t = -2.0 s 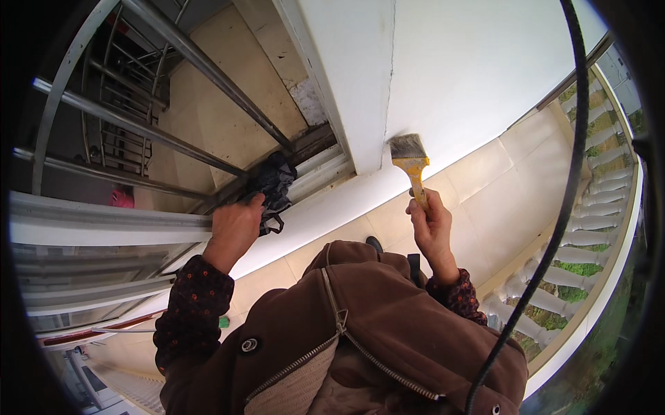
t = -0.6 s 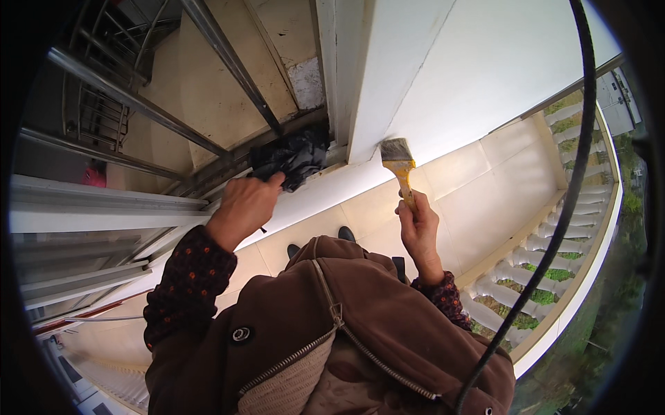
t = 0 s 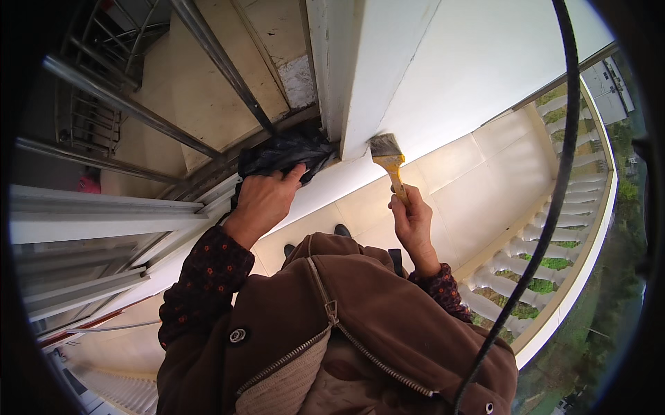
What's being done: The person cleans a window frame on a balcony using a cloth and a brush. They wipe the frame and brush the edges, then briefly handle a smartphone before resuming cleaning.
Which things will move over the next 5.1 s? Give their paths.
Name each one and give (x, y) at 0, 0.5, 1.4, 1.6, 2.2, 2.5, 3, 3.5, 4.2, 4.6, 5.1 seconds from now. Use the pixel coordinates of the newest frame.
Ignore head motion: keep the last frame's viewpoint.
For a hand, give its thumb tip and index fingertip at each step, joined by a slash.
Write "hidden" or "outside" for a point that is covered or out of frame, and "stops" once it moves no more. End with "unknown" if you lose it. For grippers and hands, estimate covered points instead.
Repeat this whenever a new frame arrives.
dark grey cloth: (285, 154) (274, 163) (282, 153) (280, 153) (277, 155) (280, 155) (264, 161) (265, 160) (233, 181) (225, 186) (256, 188)
yellow-handled paintbrush: (390, 162) (359, 191) (437, 204) (439, 202) (428, 190) (411, 181) (406, 178) (395, 177) (399, 180) (440, 187) (399, 197)
screwdriver with red and clear handle: hidden (348, 207) (386, 216) (394, 213) (395, 204) (386, 196) (383, 191) (376, 189) (387, 191) (415, 197) (352, 199)
left hand: (292, 184)/(299, 169) (323, 225)/(321, 214) (319, 172)/(319, 170) (311, 176)/(313, 174) (330, 163)/(334, 157) (311, 177)/(319, 168) (264, 191)/(270, 188) (289, 160)/(284, 147) (252, 193)/(247, 187) (234, 201)/(229, 195) (256, 188)/(265, 179)
right hand: (396, 198)/(396, 190) (341, 212)/(331, 217) (407, 211)/(398, 213) (410, 207)/(402, 208) (406, 199)/(398, 201) (394, 190)/(390, 187) (392, 188)/(387, 192) (384, 185)/(383, 191) (394, 192)/(391, 189) (429, 195)/(424, 196) (372, 194)/(369, 193)

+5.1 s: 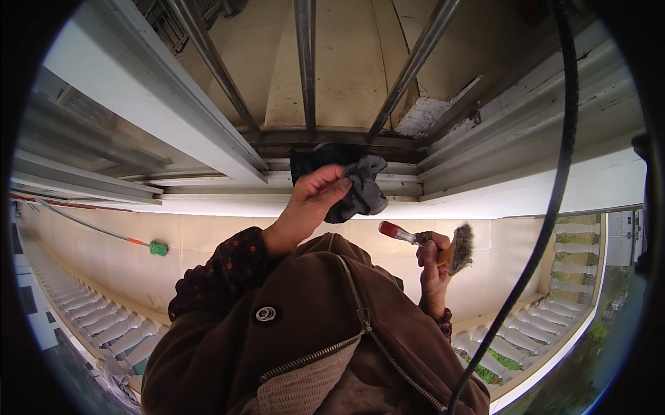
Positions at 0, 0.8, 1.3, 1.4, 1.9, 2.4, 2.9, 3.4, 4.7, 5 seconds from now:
dark grey cloth: (343, 185) (333, 178) (333, 178) (336, 175) (320, 174) (388, 142) (279, 132) (375, 169) (345, 151) (366, 156)
yellow-handled paintbrush: (449, 254) (429, 195) (310, 202) (306, 204) (285, 212) (157, 228) (154, 208) (155, 211) (165, 202) (170, 205)
screwdriver with red and clear handle: (409, 237) (348, 214) (322, 231) (319, 231) (294, 258) (183, 264) (174, 249) stops
left hand: (349, 186)/(359, 182) (357, 244)/(355, 237) (339, 228)/(340, 207) (335, 226)/(336, 207) (303, 236)/(312, 236) (168, 235)/(181, 240) (162, 218)/(172, 224) (163, 221)/(171, 228) (174, 215)/(177, 219) (178, 220)/(181, 224)
right hand: (430, 241)/(425, 239) (397, 212)/(385, 195) (329, 228)/(346, 182) (326, 231)/(339, 184) (324, 235)/(309, 200) (374, 157)/(374, 155) (289, 128)/(279, 122) (378, 142)/(381, 143) (388, 137)/(389, 130) (381, 153)/(382, 140)

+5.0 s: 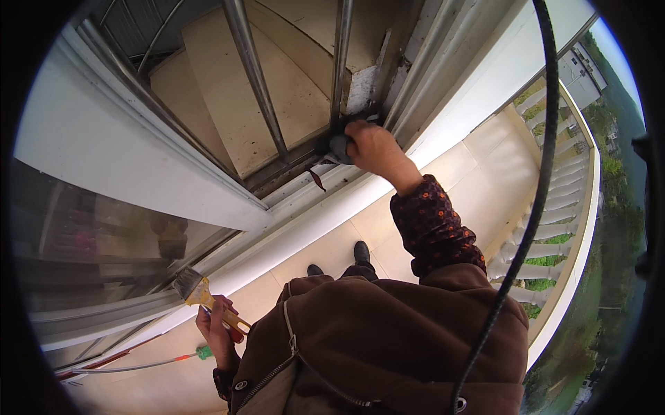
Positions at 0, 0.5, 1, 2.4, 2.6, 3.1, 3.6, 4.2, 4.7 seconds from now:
dark grey cloth: (340, 146) (336, 123) (300, 199) (315, 143) (275, 158) (386, 118) (313, 157) (373, 51) (349, 84)
yellow-handled paintbrush: (202, 295) (202, 294) (204, 289) (208, 292) (206, 291) (206, 290) (207, 286) (213, 278) (215, 273)
screwdriver with red and clear handle: (226, 326) (224, 323) (226, 324) (227, 323) (219, 313) (224, 320) (221, 313) (226, 314) hidden
left hand: (217, 302)/(222, 304) (216, 301)/(221, 303) (217, 296)/(223, 298) (222, 301)/(225, 300) (222, 299)/(226, 300) (220, 298)/(225, 300) (222, 295)/(226, 296) (227, 291)/(231, 293) (229, 289)/(232, 291)
right hand: (350, 136)/(345, 126) (373, 111)/(364, 105) (301, 205)/(297, 200) (284, 171)/(287, 172) (259, 179)/(260, 186) (389, 120)/(387, 113) (287, 181)/(296, 182) (407, 45)/(396, 41) (353, 65)/(361, 62)

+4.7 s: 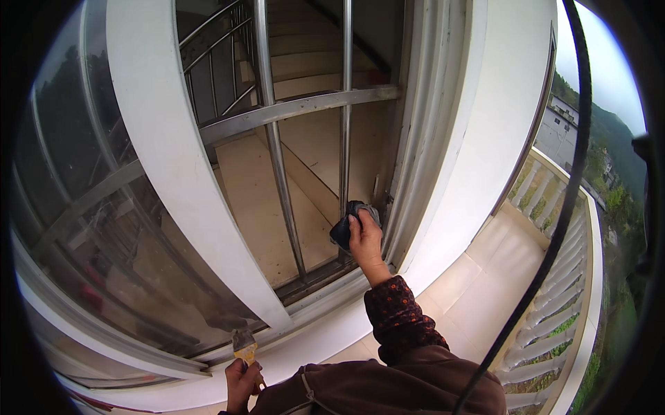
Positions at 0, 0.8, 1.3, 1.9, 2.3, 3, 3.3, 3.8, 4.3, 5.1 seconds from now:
dark grey cloth: (351, 225) (365, 175) (292, 226) (344, 267) (331, 273) (384, 267) (350, 286) (323, 307) (328, 304) (328, 304)
yellow-handled paintbrush: (246, 353) (246, 347) (250, 350) (248, 355) (239, 365) (244, 368) (243, 371) (283, 353) (320, 302) (339, 308)
screwdriver with red and clear handle: hidden hidden hidden hidden hidden hidden hidden (275, 365) (325, 327) hidden
left hand: (256, 366)/(258, 369) (255, 361)/(257, 364) (260, 362)/(258, 368) (256, 364)/(256, 369) (249, 374)/(251, 377) (252, 379)/(254, 380) (250, 382)/(253, 383) (291, 365)/(283, 375) (331, 312)/(334, 322) (356, 304)/(354, 305)
right hand: (353, 213)/(357, 210) (363, 166)/(363, 158) (296, 213)/(296, 214) (322, 282)/(331, 281) (296, 291)/(296, 289) (360, 272)/(365, 267) (326, 294)/(328, 292) (333, 274)/(344, 267) (346, 332)/(334, 319) (351, 311)/(333, 311)

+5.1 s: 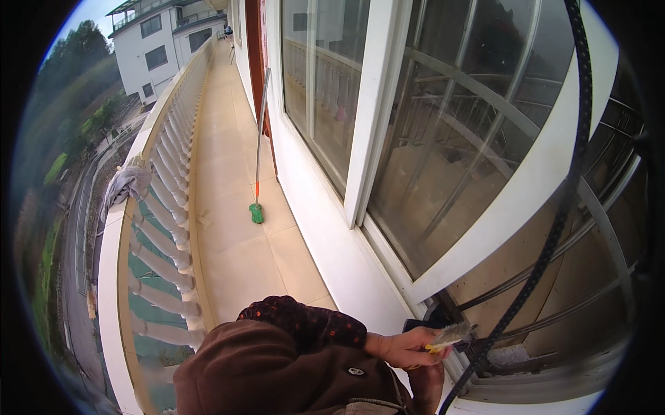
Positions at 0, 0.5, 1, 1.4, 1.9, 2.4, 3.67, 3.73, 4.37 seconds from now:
dark grey cloth: (428, 321) (428, 321) (428, 321) (428, 321) (436, 331) (418, 322) (456, 355) (456, 355) (462, 372)
yellow-handled paintbrush: (436, 343) (435, 326) (430, 314) (386, 269) (369, 262) (370, 267) (382, 286) (384, 287) (374, 279)
screwdriver with red and clear handle: hidden hidden hidden (463, 351) (460, 350) (437, 328) (449, 376) (445, 377) (468, 347)
left hand: (440, 361)/(437, 359) (430, 345)/(444, 346) (435, 322)/(450, 330) (395, 288)/(400, 308) (375, 276)/(379, 296) (378, 282)/(380, 300) (381, 300)/(376, 315) (383, 302)/(377, 317) (378, 295)/(373, 307)
right hand: (427, 358)/(425, 340) (422, 348)/(419, 332) (456, 354)/(454, 342) (462, 366)/(470, 358) (462, 358)/(464, 353) (439, 340)/(444, 334) (438, 374)/(458, 374) (439, 369)/(456, 371) (472, 335)/(468, 346)

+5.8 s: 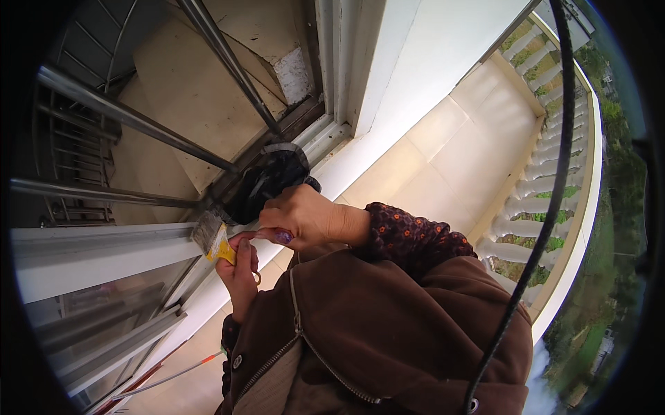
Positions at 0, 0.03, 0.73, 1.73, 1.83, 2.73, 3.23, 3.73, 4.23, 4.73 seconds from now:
dark grey cloth: (268, 182) (271, 178) (288, 163) (269, 198) (269, 198) (269, 198) (269, 198) (257, 211) (244, 218) (232, 232)
yellow-handled paintbrush: (220, 247) (222, 247) (229, 241) (225, 258) (226, 257) (209, 325) (212, 325) (219, 314) stops
screwdriver with red and clear handle: (282, 232) (283, 225) (308, 179) (310, 173) (320, 163) (253, 214) (272, 206) (245, 233) (246, 238) (269, 217)
white-framed sliding window pane: (114, 296) (114, 296) (114, 296) (114, 296) (114, 296) (114, 296) (114, 296) (114, 296) (130, 276) (131, 273)
left hand: (243, 240)/(251, 233) (245, 241)/(253, 235) (252, 237)/(261, 235) (245, 250)/(252, 245) (246, 252)/(252, 248) (221, 318)/(225, 312) (223, 317)/(227, 312) (230, 307)/(233, 301) stops
right hand: (267, 230)/(274, 222) (271, 222)/(278, 214) (294, 174)/(309, 172) (284, 176)/(294, 187) (308, 154)/(315, 171) (245, 190)/(246, 203) (282, 208)/(266, 197) (261, 235)/(247, 234) (261, 238)/(249, 236) (280, 218)/(266, 211)

